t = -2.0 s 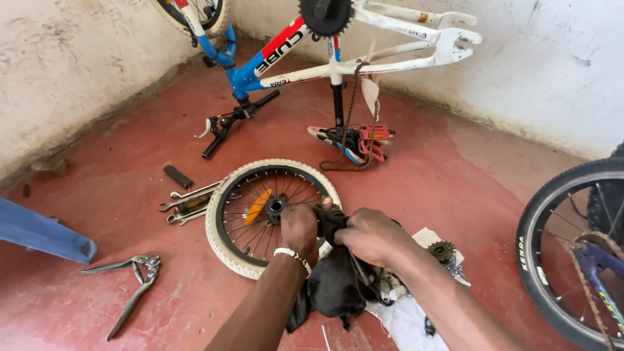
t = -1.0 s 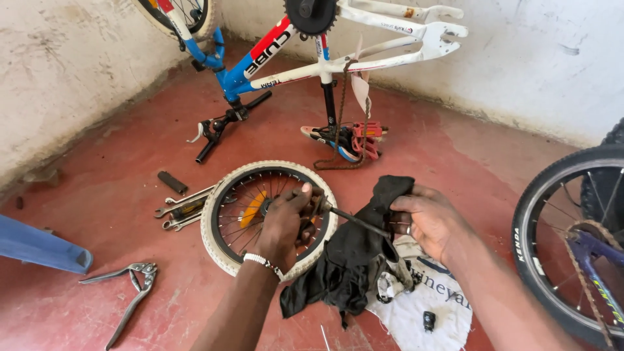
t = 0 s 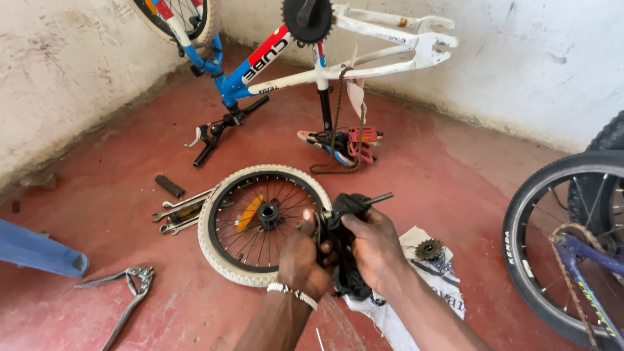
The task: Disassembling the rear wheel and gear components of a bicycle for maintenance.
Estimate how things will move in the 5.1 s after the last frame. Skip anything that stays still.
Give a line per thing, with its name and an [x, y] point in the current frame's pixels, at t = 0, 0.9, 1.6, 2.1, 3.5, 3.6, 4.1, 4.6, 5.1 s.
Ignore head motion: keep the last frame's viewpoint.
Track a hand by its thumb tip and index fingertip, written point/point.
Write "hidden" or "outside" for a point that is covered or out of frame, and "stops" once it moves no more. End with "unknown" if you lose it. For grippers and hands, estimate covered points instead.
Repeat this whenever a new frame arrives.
black cloth rag: [347, 246] [351, 258] [349, 268] [351, 269] [342, 268] [340, 270] [331, 268] [334, 277] [344, 270]
hub axle with black brake arm: [330, 219] [332, 223] [318, 214] [324, 216] [319, 216] [319, 216] [324, 225] [318, 240] [341, 233]
left hand: [306, 212]/[321, 223] [312, 227]/[316, 227] [313, 225]/[325, 225] [312, 223]/[322, 220] [318, 226]/[322, 227] [314, 225]/[323, 227] [316, 216]/[310, 231] [333, 230]/[329, 240] [330, 211]/[322, 236]
right hand: [345, 218]/[340, 209] [351, 221]/[340, 217] [339, 223]/[330, 211] [338, 225]/[344, 218] [330, 219]/[333, 212] [329, 219]/[334, 211] [334, 224]/[335, 215] [322, 230]/[325, 241] [355, 234]/[356, 219]

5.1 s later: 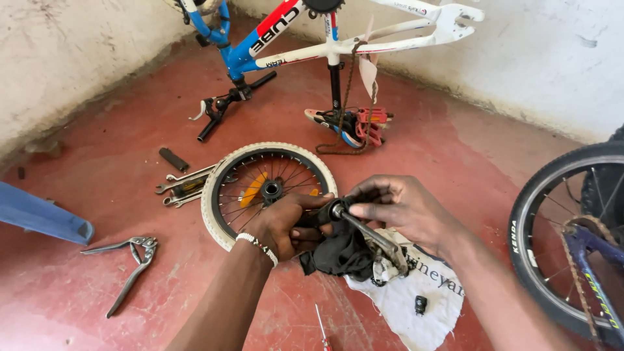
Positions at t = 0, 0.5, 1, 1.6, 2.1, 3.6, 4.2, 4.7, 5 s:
black cloth rag: [341, 249] [339, 258] [367, 294] outside [393, 337] [385, 337] [396, 338] [388, 316] [382, 292]
hub axle with black brake arm: [340, 212] [338, 201] [362, 184] [442, 162] [429, 102] [379, 123] [390, 184] [411, 137] [423, 117]
left hand: [330, 190]/[321, 215] [325, 182]/[324, 205] [340, 159]/[339, 186] [373, 114]/[372, 133] unknown
right hand: [355, 214]/[356, 199] [347, 194]/[346, 184] [374, 177]/[379, 160] [510, 160]/[510, 141] [446, 114]/[436, 129] [407, 128]/[411, 114] [413, 150]/[407, 120] [433, 142]/[435, 125] [447, 129]/[448, 127]

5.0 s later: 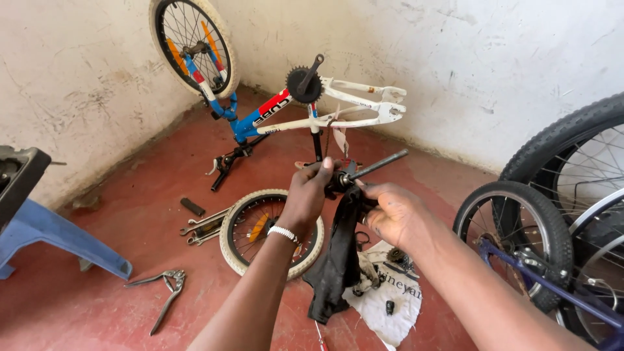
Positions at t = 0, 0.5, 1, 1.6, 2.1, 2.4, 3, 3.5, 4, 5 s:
black cloth rag: [337, 256] [339, 255] [353, 259] [354, 267] [354, 272] [354, 273] [352, 260] [350, 263] [349, 259] [353, 255]
hub axle with black brake arm: [347, 178] [348, 173] [350, 185] [349, 197] [348, 197] [340, 186] [348, 165] [335, 186] [338, 197] [339, 205]
left hand: [328, 159]/[340, 162] [328, 164]/[344, 165] [333, 171]/[345, 197] [343, 176]/[338, 202] [344, 177]/[349, 201] [328, 164]/[336, 187] [332, 166]/[345, 165] [326, 173]/[332, 182] [337, 186]/[345, 196] [345, 174]/[352, 184]
right hand: [358, 183]/[364, 180] [361, 184]/[357, 181] [359, 186]/[358, 181] [354, 201]/[353, 194] [352, 196]/[350, 185] [345, 190]/[349, 179] [355, 177]/[357, 168] [345, 186]/[353, 169] [352, 190]/[340, 187] [357, 180]/[359, 168]

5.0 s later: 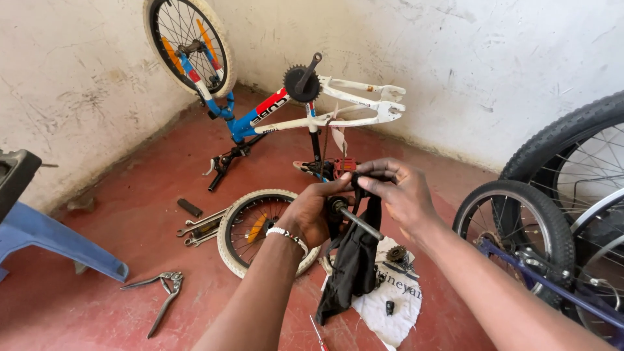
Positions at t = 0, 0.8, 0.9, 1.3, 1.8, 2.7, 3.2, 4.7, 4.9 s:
black cloth rag: [353, 258] [360, 258] [361, 256] [364, 254] [345, 260] [351, 237] [353, 232] [342, 230] [340, 233]
hub axle with black brake arm: [339, 207] [345, 207] [342, 207] [327, 183] [336, 188] [332, 184] [332, 179] [287, 157] [289, 156]
left hand: [345, 175]/[352, 186] [352, 171]/[353, 184] [346, 174]/[344, 187] [309, 167]/[329, 173] [333, 170]/[335, 185] [329, 164]/[331, 176] [357, 184]/[335, 178] [281, 144]/[272, 151] [286, 143]/[277, 150]
right hand: [357, 181]/[359, 169] [363, 175]/[367, 166] [362, 178]/[365, 171] [374, 189]/[377, 176] [346, 188]/[341, 181] [370, 142]/[366, 137] [399, 142]/[394, 152] [355, 234]/[362, 237] [344, 225]/[358, 221]

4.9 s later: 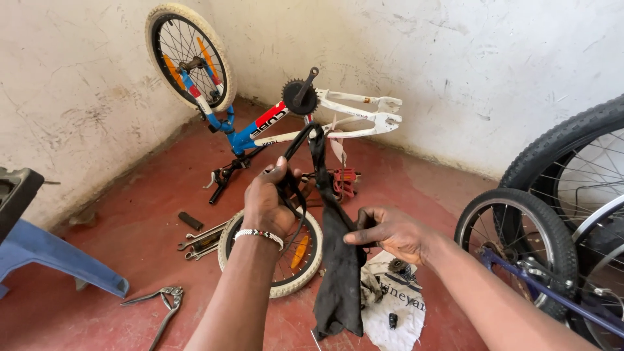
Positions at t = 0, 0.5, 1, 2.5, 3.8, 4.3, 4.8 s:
black cloth rag: [338, 249] [339, 245] [358, 237] [320, 260] [340, 255] [327, 256] [345, 248]
hub axle with black brake arm: [287, 173] [277, 165] [288, 178] [307, 190] [315, 191] [319, 191] [334, 190]
left hand: [284, 161]/[275, 167] [271, 152]/[263, 160] [282, 167]/[273, 173] [297, 180]/[296, 186] [316, 183]/[312, 192] [318, 183]/[318, 193] [337, 181]/[337, 185]
right hand: [343, 241]/[356, 235] [351, 254]/[350, 243] [353, 188]/[351, 199] [298, 223]/[309, 210] [328, 204]/[337, 210] [336, 193]/[347, 207] [362, 197]/[361, 198]

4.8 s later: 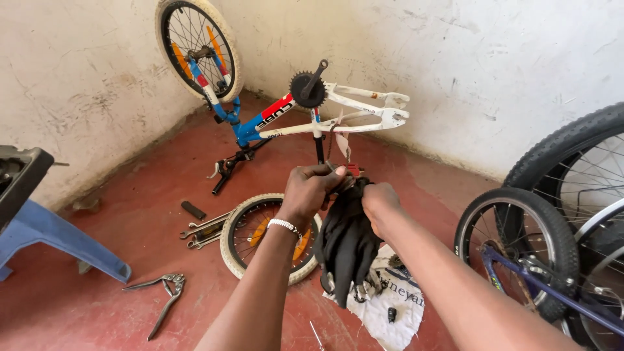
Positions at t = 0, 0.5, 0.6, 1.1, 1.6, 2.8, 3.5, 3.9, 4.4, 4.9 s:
black cloth rag: [347, 239] [339, 228] [333, 229] [344, 259] [346, 247] [336, 251] [335, 239] [335, 244] [368, 228] [337, 229]
hub axle with black brake arm: [341, 179] [319, 175] [317, 176] [314, 187] [316, 185] [332, 176] [313, 166] [324, 173] [327, 173] [313, 179]
left hand: [344, 171]/[343, 175] [319, 168]/[319, 181] [320, 166]/[318, 177] [336, 189]/[321, 196] [323, 172]/[323, 183] [328, 157]/[336, 161] [301, 146]/[309, 148] [308, 148]/[319, 149] [294, 152]/[305, 144] [283, 149]/[317, 150]
right hand: [366, 190]/[365, 191] [337, 191]/[339, 180] [336, 189]/[343, 186] [343, 199]/[345, 192] [337, 197]/[343, 202] [343, 184]/[332, 192] [328, 174]/[344, 207] [358, 180]/[366, 191] [352, 171]/[353, 164] [344, 175]/[353, 173]

